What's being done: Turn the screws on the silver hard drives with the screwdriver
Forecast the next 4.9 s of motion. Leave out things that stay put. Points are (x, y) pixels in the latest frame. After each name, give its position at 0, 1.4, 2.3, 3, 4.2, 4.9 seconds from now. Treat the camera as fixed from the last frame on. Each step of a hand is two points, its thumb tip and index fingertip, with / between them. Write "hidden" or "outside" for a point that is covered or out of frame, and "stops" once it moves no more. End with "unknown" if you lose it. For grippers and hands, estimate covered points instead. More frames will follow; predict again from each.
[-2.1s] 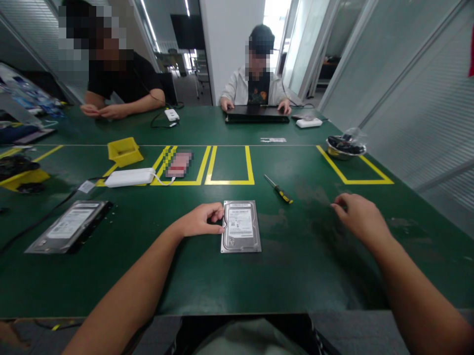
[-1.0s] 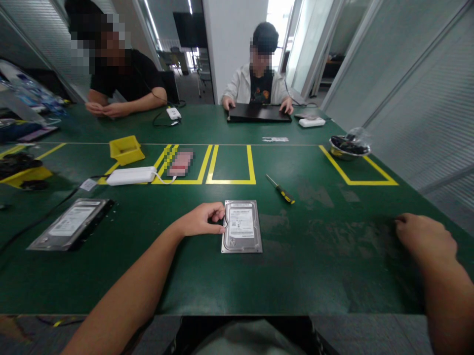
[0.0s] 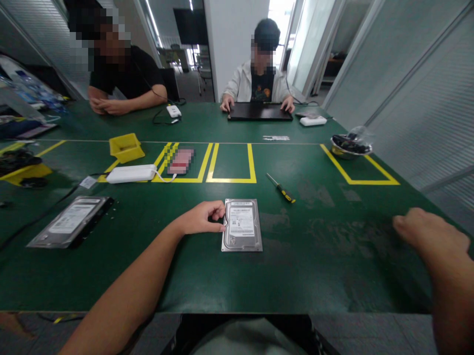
left hand: (226, 229)/(220, 219) (257, 228)/(261, 228) (259, 227)/(260, 227) (260, 228)/(263, 227) (261, 220)/(261, 223) (258, 218)/(263, 224)
right hand: (398, 213)/(403, 218) (260, 222)/(262, 230) (260, 228)/(261, 232) (261, 225)/(262, 232) (275, 209)/(275, 215) (277, 208)/(277, 214)

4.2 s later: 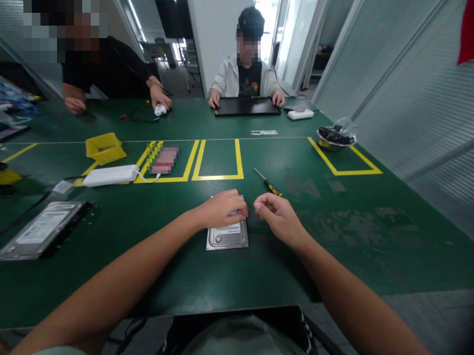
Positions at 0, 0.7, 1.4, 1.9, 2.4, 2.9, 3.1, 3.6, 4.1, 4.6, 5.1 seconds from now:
black and yellow screwdriver: (270, 186) (270, 186) (270, 186) (269, 186) (275, 178) (261, 190) (258, 191) (256, 191) (248, 194) (244, 196) (240, 197)
left hand: (243, 216)/(244, 219) (242, 214)/(246, 220) (241, 222)/(243, 217) (240, 238)/(243, 221) (238, 241)/(241, 222) (236, 240)/(242, 222) (235, 239)/(242, 222) (237, 238)/(242, 222) (237, 239)/(241, 222) (236, 238)/(241, 222) (231, 237)/(240, 221)
right hand: (255, 204)/(256, 210) (256, 203)/(257, 209) (263, 196)/(263, 201) (269, 190)/(273, 188) (278, 173)/(284, 166) (267, 173)/(265, 172) (261, 177)/(260, 176) (258, 179)/(257, 177) (246, 189)/(245, 183) (242, 196)/(242, 184) (240, 191)/(236, 192)

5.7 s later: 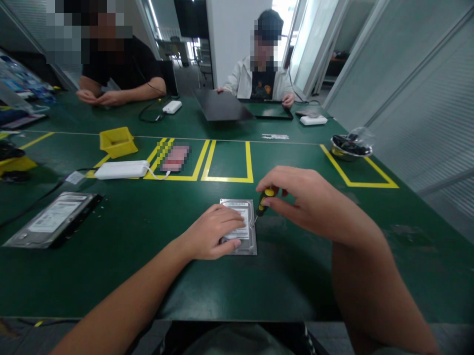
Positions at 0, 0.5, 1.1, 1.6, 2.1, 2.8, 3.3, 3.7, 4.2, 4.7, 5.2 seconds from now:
right hand: (267, 199)/(261, 198) (263, 200)/(258, 200) (262, 198)/(260, 198) (261, 199)/(258, 202) (270, 197)/(257, 199) (273, 198)/(260, 200) (265, 201)/(264, 202) (257, 202)/(257, 204) (264, 196)/(261, 198) (265, 197)/(258, 200) (276, 197)/(259, 198)

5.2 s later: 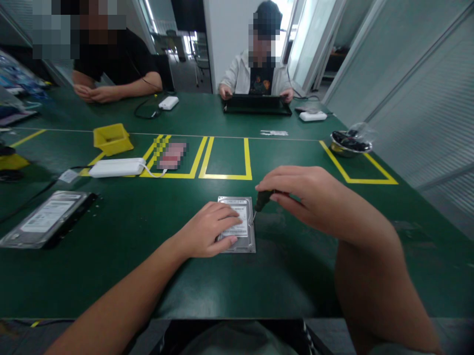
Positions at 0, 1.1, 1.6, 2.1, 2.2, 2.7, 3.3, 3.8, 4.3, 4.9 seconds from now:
right hand: (275, 194)/(257, 195) (270, 196)/(256, 196) (270, 191)/(259, 194) (269, 194)/(254, 192) (272, 193)/(254, 192) (272, 190)/(259, 189) (269, 195)/(259, 192) (262, 192)/(263, 192) (268, 195)/(254, 195) (259, 194)/(264, 193)

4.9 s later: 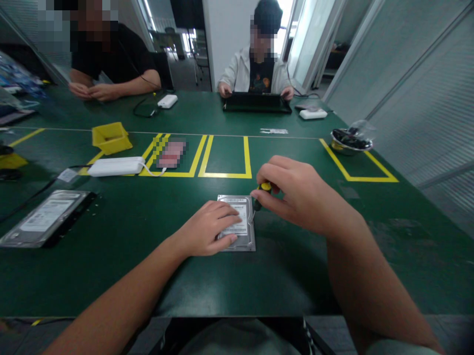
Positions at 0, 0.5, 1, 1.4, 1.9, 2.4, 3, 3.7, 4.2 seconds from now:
black and yellow screwdriver: (259, 201) (258, 201) (259, 201) (261, 201) (263, 202) (282, 177) (280, 191) stops
left hand: (236, 237)/(244, 223) (235, 237)/(245, 223) (235, 237)/(245, 223) (236, 237)/(244, 223) (235, 238)/(244, 222) (237, 266)/(244, 224) (234, 254)/(245, 223) (238, 249)/(248, 219) (237, 248)/(248, 218)
right hand: (258, 192)/(263, 191) (267, 194)/(253, 197) (273, 195)/(253, 194) (262, 197)/(265, 194) (265, 197)/(268, 194) (283, 179)/(288, 177) (280, 198)/(282, 193) (300, 208)/(303, 203) (395, 223)/(398, 222)

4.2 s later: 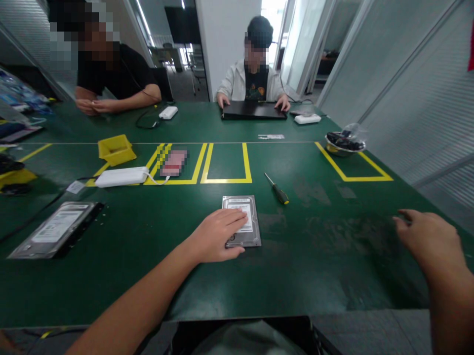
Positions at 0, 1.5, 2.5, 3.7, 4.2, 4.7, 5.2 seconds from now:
small metal screw: hidden hidden (236, 218) (229, 211) (225, 205) (217, 209) (221, 236)
left hand: (241, 249)/(250, 220) (246, 254)/(251, 222) (231, 226)/(237, 222) (226, 215)/(228, 215) (224, 208)/(226, 206) (218, 212)/(218, 212) (219, 236)/(220, 239)
right hand: (391, 219)/(394, 218) (283, 202)/(283, 207) (234, 217)/(237, 226) (236, 256)/(231, 240) (236, 247)/(234, 244) (238, 257)/(227, 264) (237, 244)/(236, 241)

